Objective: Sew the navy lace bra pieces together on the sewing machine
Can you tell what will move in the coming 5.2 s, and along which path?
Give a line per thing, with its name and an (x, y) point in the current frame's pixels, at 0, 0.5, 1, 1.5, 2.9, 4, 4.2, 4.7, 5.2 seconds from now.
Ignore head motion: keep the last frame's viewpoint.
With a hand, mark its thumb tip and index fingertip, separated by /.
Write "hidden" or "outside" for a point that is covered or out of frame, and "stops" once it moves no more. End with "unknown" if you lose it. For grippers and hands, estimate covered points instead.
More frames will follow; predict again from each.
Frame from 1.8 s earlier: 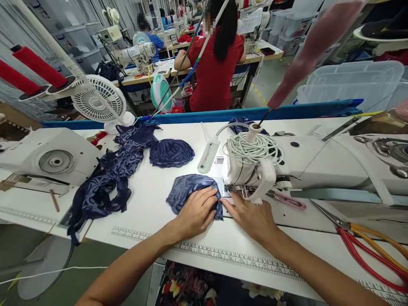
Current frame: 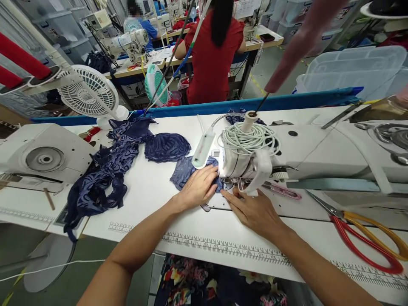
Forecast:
left hand: (216, 185)/(221, 178) (206, 195)/(222, 197) (207, 194)/(221, 197) (216, 195)/(223, 192) (212, 185)/(212, 191) (218, 188)/(215, 192) (213, 187)/(217, 187) (211, 194)/(220, 193) (212, 194)/(219, 192)
right hand: (234, 199)/(223, 191) (276, 185)/(273, 185) unknown

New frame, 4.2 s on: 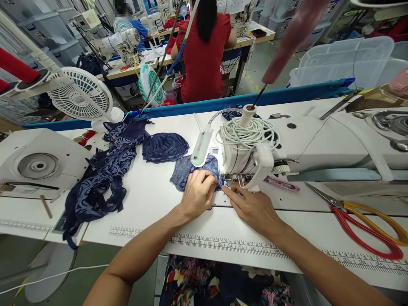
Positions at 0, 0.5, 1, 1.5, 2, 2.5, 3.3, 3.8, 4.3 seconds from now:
left hand: (214, 184)/(218, 184) (211, 192)/(221, 191) (213, 191)/(220, 190) (215, 187)/(221, 183) (211, 181)/(220, 180) (208, 180)/(219, 178) (206, 185)/(221, 183) stops
right hand: (235, 195)/(222, 187) (239, 194)/(228, 186) (241, 195)/(227, 188) (244, 193)/(237, 196) (244, 194)/(235, 193) (245, 193)/(238, 186) (254, 186)/(245, 181) (250, 190)/(244, 187) (256, 185)/(247, 183)

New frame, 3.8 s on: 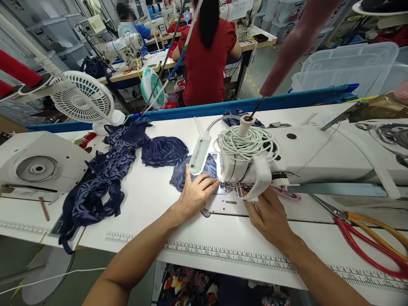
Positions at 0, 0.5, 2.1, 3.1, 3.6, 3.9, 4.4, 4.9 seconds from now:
navy lace bra cup piece: (194, 173) (194, 174) (181, 185) stops
metal bobbin case: hidden hidden hidden hidden hidden hidden (195, 250) (226, 248)
right hand: (248, 199)/(242, 196) (255, 194)/(246, 191) (227, 215)/(236, 222) (226, 215)/(236, 221) (227, 212)/(236, 219) (227, 210)/(234, 218) (224, 227)/(227, 231) (231, 252)/(218, 240)

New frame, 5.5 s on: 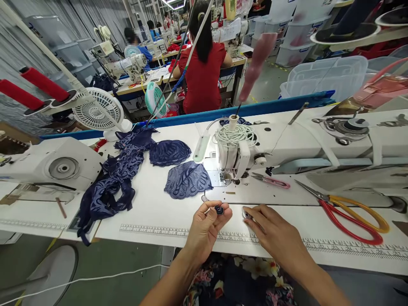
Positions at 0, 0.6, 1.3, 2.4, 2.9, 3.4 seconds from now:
metal bobbin case: (219, 210) (232, 216) (246, 218) (266, 228) (263, 223) (263, 226)
small silver bobbin: (246, 215) (255, 217) hidden (254, 224) hidden hidden
left hand: (215, 206)/(219, 205) (228, 213)/(229, 209) (245, 217)/(243, 212) (268, 224)/(263, 221) (264, 222)/(258, 218) (264, 225)/(258, 221)
right hand: (251, 219)/(245, 212) outside/(407, 144) unknown

